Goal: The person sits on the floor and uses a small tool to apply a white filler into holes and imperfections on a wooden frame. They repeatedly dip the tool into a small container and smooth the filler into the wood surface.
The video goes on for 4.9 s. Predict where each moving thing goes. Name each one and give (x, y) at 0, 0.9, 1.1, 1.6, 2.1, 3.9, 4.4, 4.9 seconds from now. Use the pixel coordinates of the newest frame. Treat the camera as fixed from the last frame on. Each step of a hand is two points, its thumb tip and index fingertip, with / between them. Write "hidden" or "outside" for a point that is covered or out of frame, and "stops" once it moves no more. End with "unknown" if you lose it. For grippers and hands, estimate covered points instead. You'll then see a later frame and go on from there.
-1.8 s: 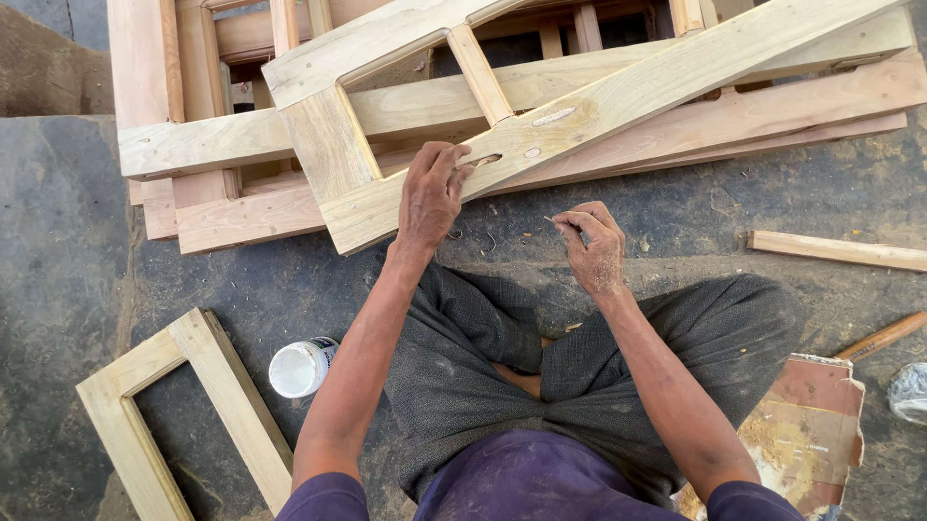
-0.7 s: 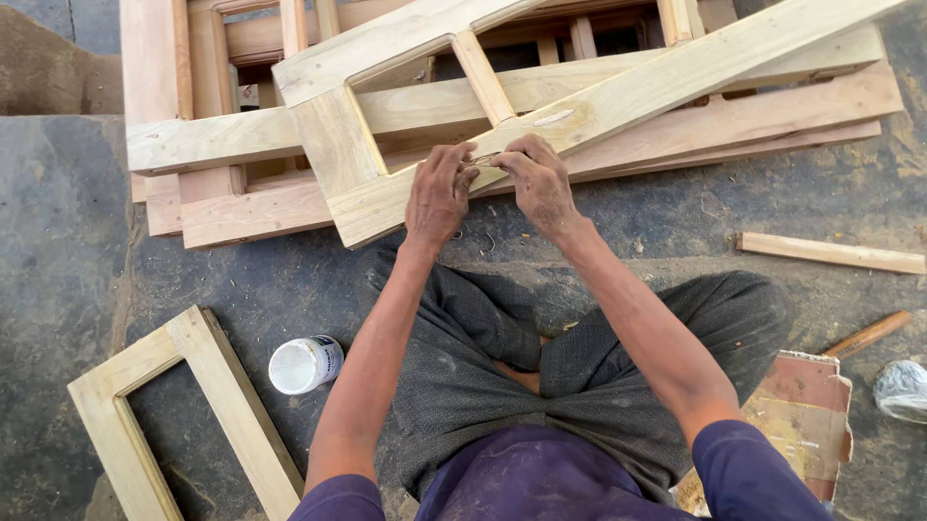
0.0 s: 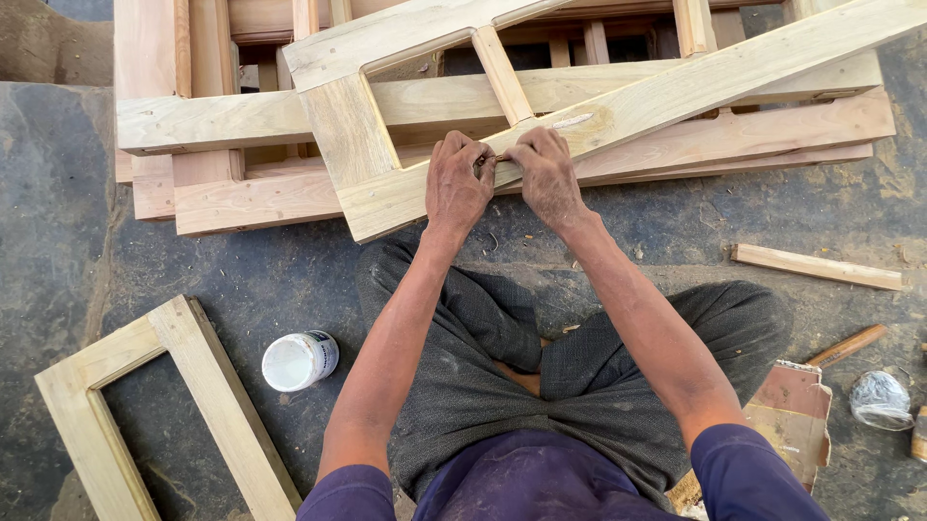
small yellow box: hidden hidden hidden hidden hidden (895, 465) (864, 492) (832, 520)
left hand: (492, 162)/(486, 160) (478, 172)/(485, 150) (477, 169)/(489, 153) (468, 173)/(479, 144) (476, 165)/(487, 143) unknown
right hand: (513, 156)/(509, 156) (518, 170)/(507, 148) (518, 164)/(509, 149) (540, 157)/(520, 142) (591, 166)/(582, 162) (867, 482)/(884, 466) (873, 485)/(881, 473) (881, 490)/(890, 482)

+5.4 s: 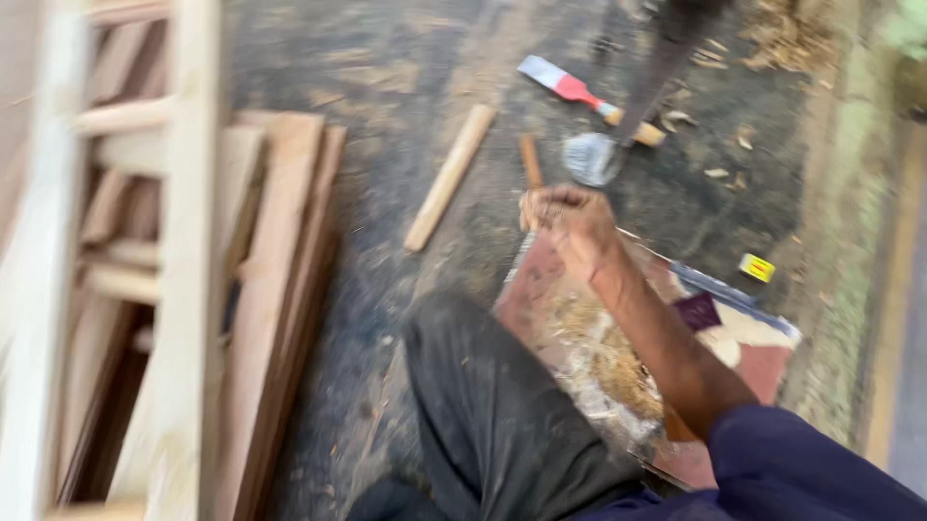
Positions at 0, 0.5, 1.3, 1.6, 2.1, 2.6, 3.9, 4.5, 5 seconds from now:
thin wood sliver: (597, 258) (323, 432) outside outside outside (283, 504) (233, 450) (227, 468) (222, 483)
left hand: (266, 447)/(256, 434) (329, 444)/(329, 428) outside outside outside (283, 514)/(283, 510) (226, 455)/(228, 455) (224, 445)/(233, 453) (222, 459)/(224, 462)
right hand: (539, 209)/(534, 200) (322, 421)/(314, 415) outside outside outside (290, 502)/(285, 495) (366, 415)/(355, 418) (372, 416)/(362, 419) (373, 415)/(363, 418)

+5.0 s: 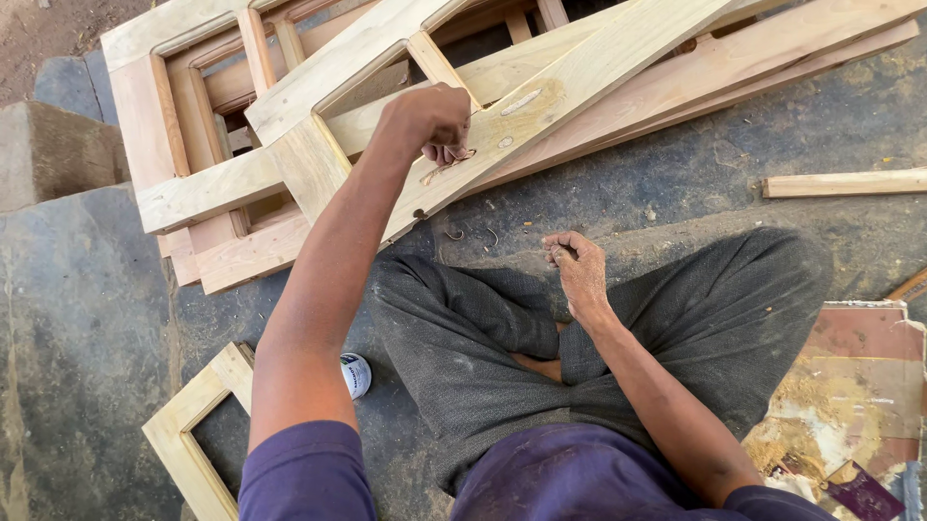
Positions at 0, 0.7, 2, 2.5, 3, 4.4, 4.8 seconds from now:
thin wood sliver: (439, 168) (470, 150) (441, 158) hidden hidden (437, 153) (438, 155)
left hand: (457, 152)/(453, 155) (466, 145)/(456, 146) (452, 197)/(429, 160) (448, 195)/(426, 159) (444, 190)/(429, 150) (457, 189)/(422, 150) (445, 176)/(428, 155)
right hand: (554, 247)/(545, 240) (559, 244)/(548, 237) (458, 152)/(450, 151) (468, 154)/(450, 135) (459, 178)/(439, 151) (459, 175)/(451, 150) (448, 149)/(441, 147)

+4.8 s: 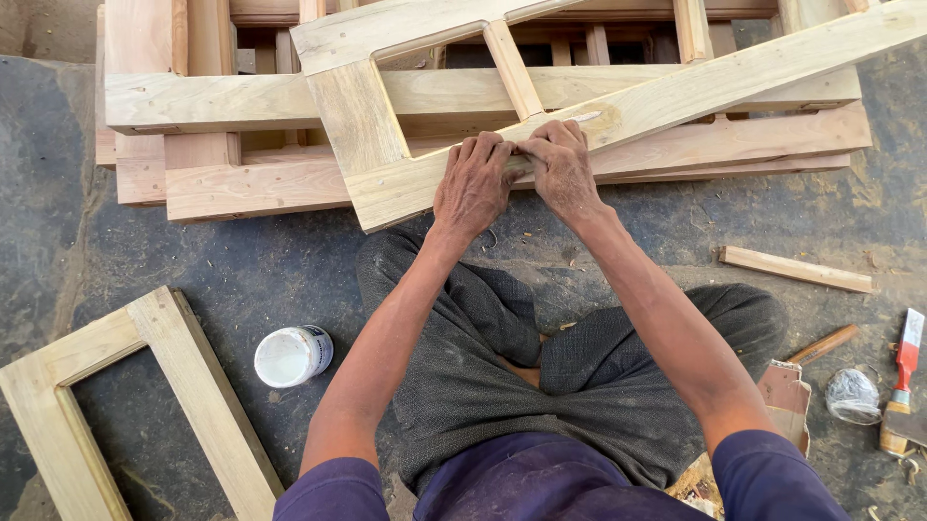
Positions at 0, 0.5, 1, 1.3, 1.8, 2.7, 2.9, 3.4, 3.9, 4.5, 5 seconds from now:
left hand: (516, 173)/(511, 148) (504, 163)/(505, 150) (506, 165)/(503, 147) (508, 185)/(504, 153) (500, 200)/(513, 166) (509, 192)/(511, 155) (512, 193)/(509, 155) (507, 170)/(503, 146) stops
right hand: (531, 149)/(522, 145) (536, 147)/(521, 142) (539, 167)/(525, 160) (532, 176)/(516, 152) (532, 179)/(521, 161) (535, 175)/(523, 154) (535, 176)/(524, 154) (526, 153)/(528, 151) (558, 120)/(558, 124) (612, 140)/(608, 100) (591, 145)/(584, 97)

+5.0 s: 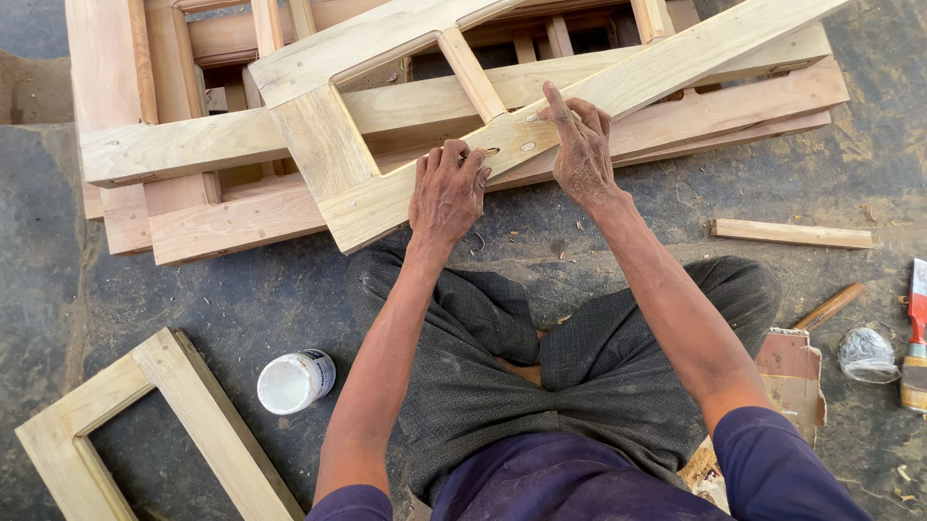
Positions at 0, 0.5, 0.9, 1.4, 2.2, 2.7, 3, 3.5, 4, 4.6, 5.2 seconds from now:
left hand: (487, 173)/(479, 157) (485, 175)/(477, 159) (483, 175)/(475, 160) (482, 174)/(474, 159) (481, 175)/(473, 159) (480, 175)/(472, 160) (479, 176)/(471, 161) (476, 176)/(466, 161) (476, 178)/(468, 163) (479, 192)/(465, 166) (534, 185)/(522, 140)
right hand: (564, 132)/(548, 85) (562, 145)/(548, 104) (569, 124)/(585, 75) (546, 152)/(564, 99) (563, 144)/(579, 87) (564, 158)/(569, 96) (562, 158)/(524, 112) (559, 149)/(561, 87) (558, 165)/(547, 101) (629, 235)/(657, 190) (643, 260)/(645, 229)

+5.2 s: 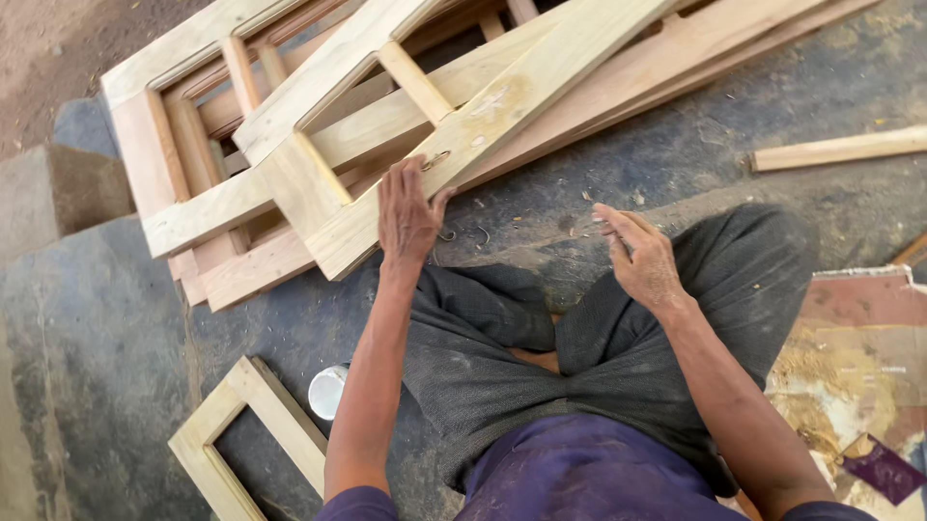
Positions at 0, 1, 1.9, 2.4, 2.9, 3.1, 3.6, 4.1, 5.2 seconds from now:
thin wood sliver: (433, 161) (413, 168) (412, 169) (416, 169) (420, 169) (418, 170) (419, 168) (420, 166) (425, 164)
left hand: (458, 191)/(420, 156) (407, 180)/(402, 174) (397, 169)/(396, 166) (397, 145)/(402, 149) (422, 174)/(416, 174) (420, 174)/(411, 174) (430, 188)/(409, 172) (436, 206)/(417, 170) (442, 199)/(417, 171)
right hand: (611, 236)/(598, 202) (593, 237)/(575, 209) (580, 246)/(566, 228) (578, 249)/(560, 231) (576, 260)/(560, 243) (575, 260)/(557, 242) (577, 261)/(559, 239) (577, 263)/(560, 244) (574, 265)/(558, 247)

